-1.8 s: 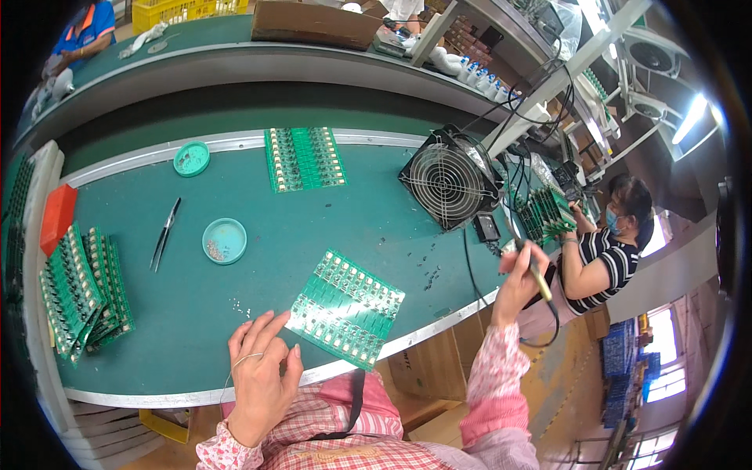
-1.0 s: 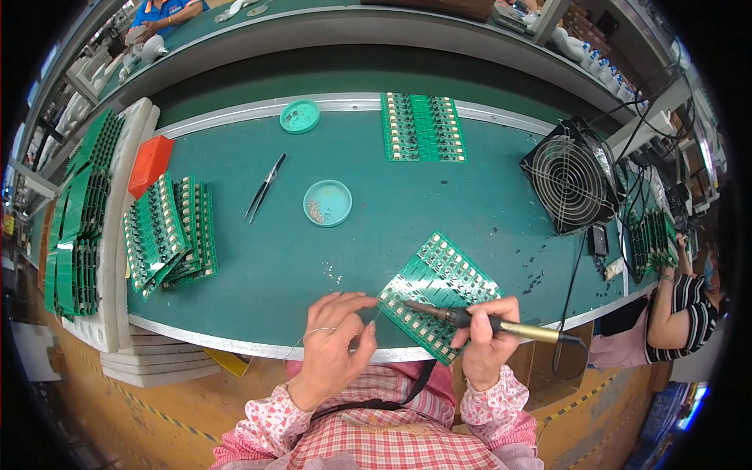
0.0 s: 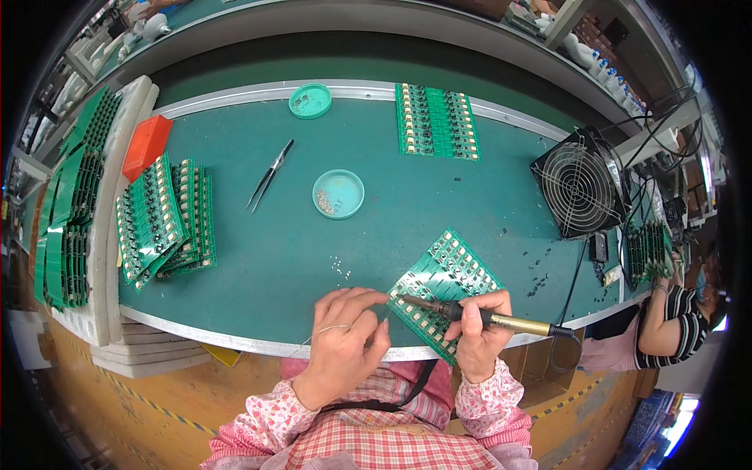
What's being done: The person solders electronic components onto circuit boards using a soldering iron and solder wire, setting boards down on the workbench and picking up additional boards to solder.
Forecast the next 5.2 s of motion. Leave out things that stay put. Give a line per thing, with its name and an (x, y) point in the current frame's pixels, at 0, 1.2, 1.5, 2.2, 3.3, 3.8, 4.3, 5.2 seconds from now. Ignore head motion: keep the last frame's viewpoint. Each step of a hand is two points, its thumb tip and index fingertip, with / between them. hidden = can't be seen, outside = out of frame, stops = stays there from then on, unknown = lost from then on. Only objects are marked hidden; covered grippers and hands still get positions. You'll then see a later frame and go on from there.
soldering iron: (479, 316) (479, 369) (458, 368) (422, 380) (484, 299) (483, 305) (493, 352) (454, 376)
thin solder wire: (334, 327) (337, 325) (336, 330) (341, 328) (337, 316) (341, 315) (342, 321) (349, 320)
left hand: (381, 326)/(371, 333) (383, 324)/(375, 329) (383, 327)/(375, 330) (384, 325)/(378, 324) (385, 317)/(374, 326) (386, 315)/(375, 324) (391, 326)/(379, 333) (394, 324)/(385, 328)
right hand: (469, 307)/(472, 307) (453, 352)/(464, 348) (434, 354)/(448, 349) (408, 363)/(415, 358) (480, 283)/(476, 292) (474, 292)/(475, 297) (486, 338)/(487, 337) (432, 358)/(447, 355)

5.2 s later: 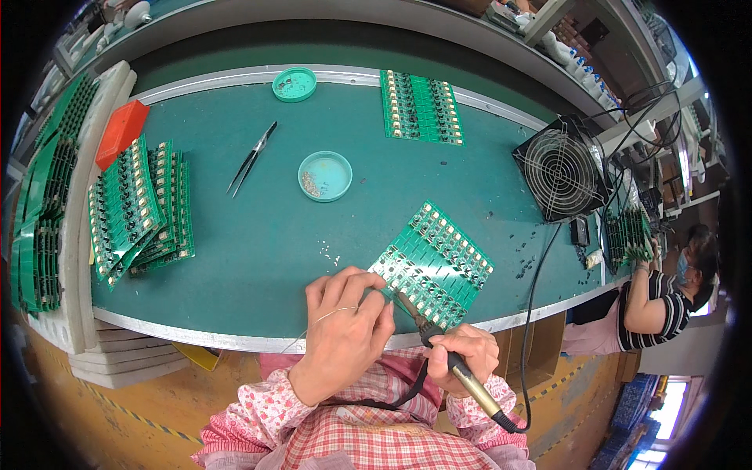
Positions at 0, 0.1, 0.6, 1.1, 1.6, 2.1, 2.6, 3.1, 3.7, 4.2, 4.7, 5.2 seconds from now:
soldering iron: (451, 360) (435, 368) (477, 352) (484, 300) (480, 285) (498, 305) (481, 352) (460, 362) (457, 379) (454, 370) (423, 377) (447, 353)
thin solder wire: (336, 309) (336, 309) (331, 310) (332, 308) (331, 306) (330, 310) (343, 313) (346, 312) (338, 313) (345, 310) (342, 311) (366, 348)
left hand: (384, 311)/(375, 315) (383, 311)/(374, 315) (381, 313)/(375, 315) (385, 310)/(378, 306) (384, 306)/(375, 308) (382, 312)/(373, 316) (391, 316)/(382, 320) (392, 314)/(385, 313) (388, 317)/(381, 319) (391, 314)/(386, 310) (387, 316)/(383, 313) (401, 360)/(392, 362)
right hand: (427, 343)/(443, 339) (414, 349)/(423, 344) (449, 338)/(458, 334) (481, 284)/(477, 290) (480, 270)/(474, 278) (495, 290)/(490, 295) (458, 339)/(468, 336) (434, 348)/(447, 345) (432, 361)/(442, 358) (434, 353)/(445, 347) (406, 362)/(417, 356) (426, 353)/(425, 346)

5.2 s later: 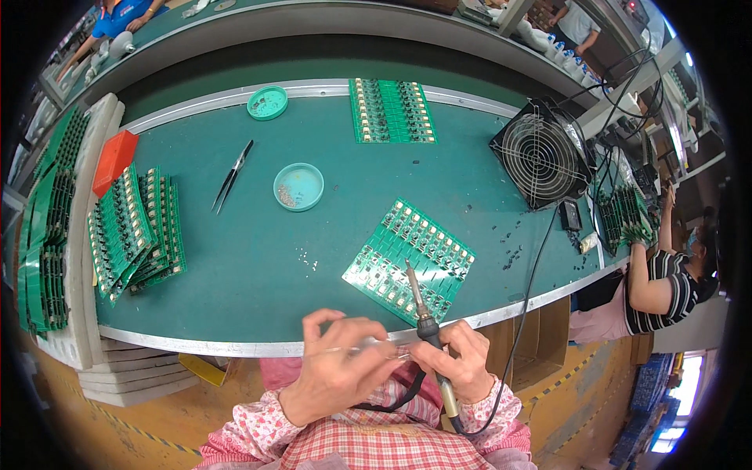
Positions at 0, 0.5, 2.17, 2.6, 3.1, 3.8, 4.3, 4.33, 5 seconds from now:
soldering iron: (435, 350) (468, 362) (468, 370) (462, 371) (438, 381) (449, 348) (442, 372) (442, 373) (411, 382)
thin solder wire: (353, 349) (328, 332) (333, 330) (343, 329) (343, 328) (338, 325) (326, 319) stops
left hand: (388, 360)/(378, 361) (373, 326)/(364, 338) (378, 326)/(371, 331) (386, 327)/(380, 330) (385, 326)/(379, 330) (380, 323)/(372, 328) (371, 317)/(362, 323) stops
right hand: (415, 352)/(411, 344) (442, 353)/(456, 343) (444, 363)/(454, 356) (439, 360)/(452, 354) (421, 365)/(428, 359) (426, 335)/(439, 324) (420, 361)/(428, 354) (418, 361)/(427, 354) (395, 366)/(396, 357)

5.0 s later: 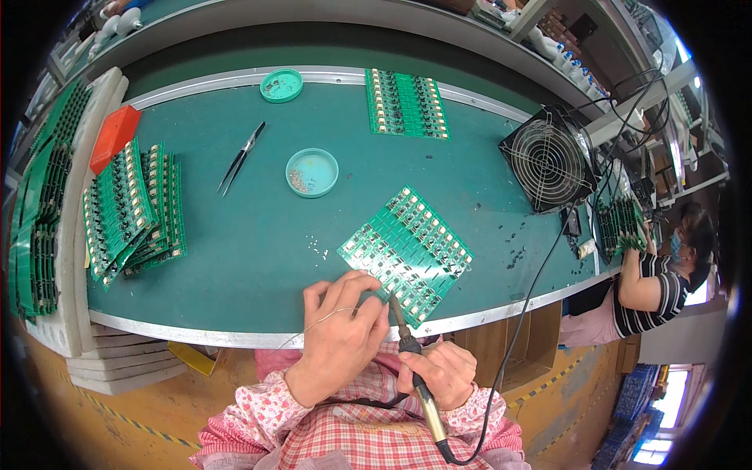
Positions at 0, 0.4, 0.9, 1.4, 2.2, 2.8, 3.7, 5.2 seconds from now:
soldering iron: (417, 376) (438, 368) (481, 308) (477, 293) (494, 326) (464, 363) (437, 382) (528, 344)
thin solder wire: (335, 310) (333, 310) (333, 309) (337, 307) (334, 310) (341, 309) (338, 310) (335, 328)
left hand: (380, 312)/(372, 315) (379, 312)/(371, 316) (379, 311)/(372, 314) (382, 308)/(374, 309) (379, 316)/(374, 318) (385, 318)/(379, 317) (382, 318)/(376, 318) (381, 324)/(375, 332)
right hand: (401, 360)/(404, 351) (417, 353)/(421, 348) (478, 296)/(470, 299) (475, 282)/(466, 288) (491, 312)/(481, 312) (442, 349)/(453, 344) (419, 368)/(424, 361) (518, 329)/(525, 318)

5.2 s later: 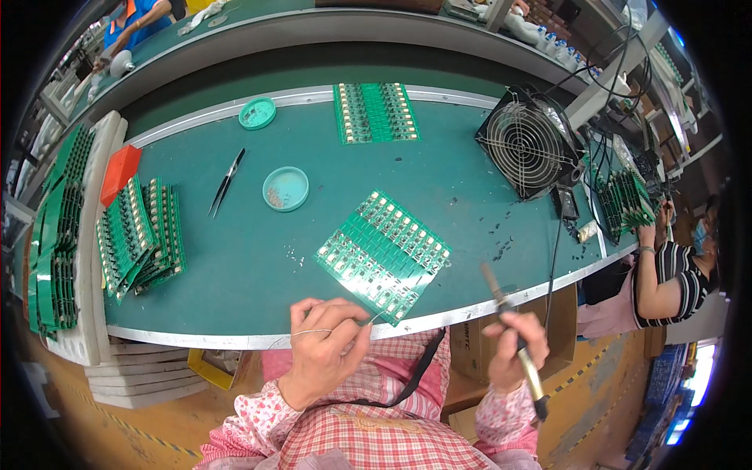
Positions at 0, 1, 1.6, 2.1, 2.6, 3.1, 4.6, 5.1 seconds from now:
soldering iron: (517, 341) (437, 378) (414, 390) (477, 337) (473, 308) (471, 304) (415, 394) (476, 362)
left hand: (363, 327)/(356, 335) (370, 330)/(357, 341) (371, 329)/(360, 338) (370, 327)/(360, 335) (370, 323)/(364, 331) (367, 323)/(361, 331) (382, 333)/(374, 337) (380, 331)/(372, 338)
right hand: (506, 325)/(511, 313) (415, 366)/(428, 359) (401, 375)/(403, 369) (463, 325)/(463, 327) (463, 296)/(461, 300) (462, 292)/(459, 298) (402, 382)/(406, 377) (458, 351)/(461, 351)

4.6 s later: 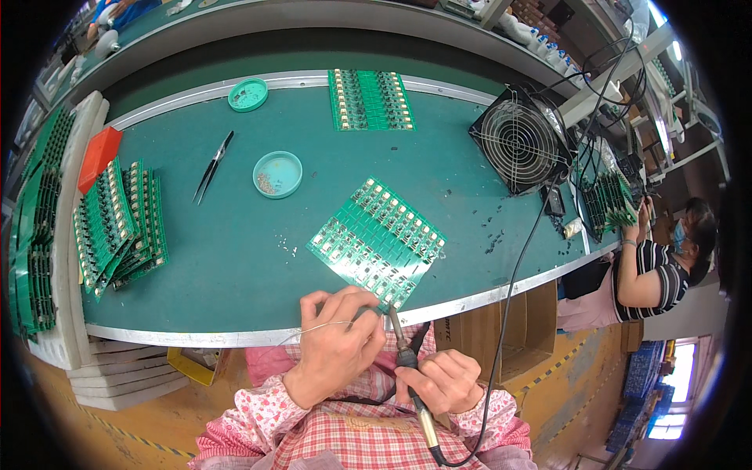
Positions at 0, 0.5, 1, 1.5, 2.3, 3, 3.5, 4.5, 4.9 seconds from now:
soldering iron: (414, 385) (475, 351) (469, 346) (407, 388) (480, 306) (477, 295) (478, 298) (469, 355) (433, 382)
right hand: (399, 373)/(404, 368) (457, 340)/(459, 340) (444, 332)/(449, 330) (386, 379)/(396, 369) (470, 292)/(464, 297) (471, 280)/(464, 290) (474, 284)/(467, 291) (452, 346)/(456, 344) (418, 371)/(421, 366)

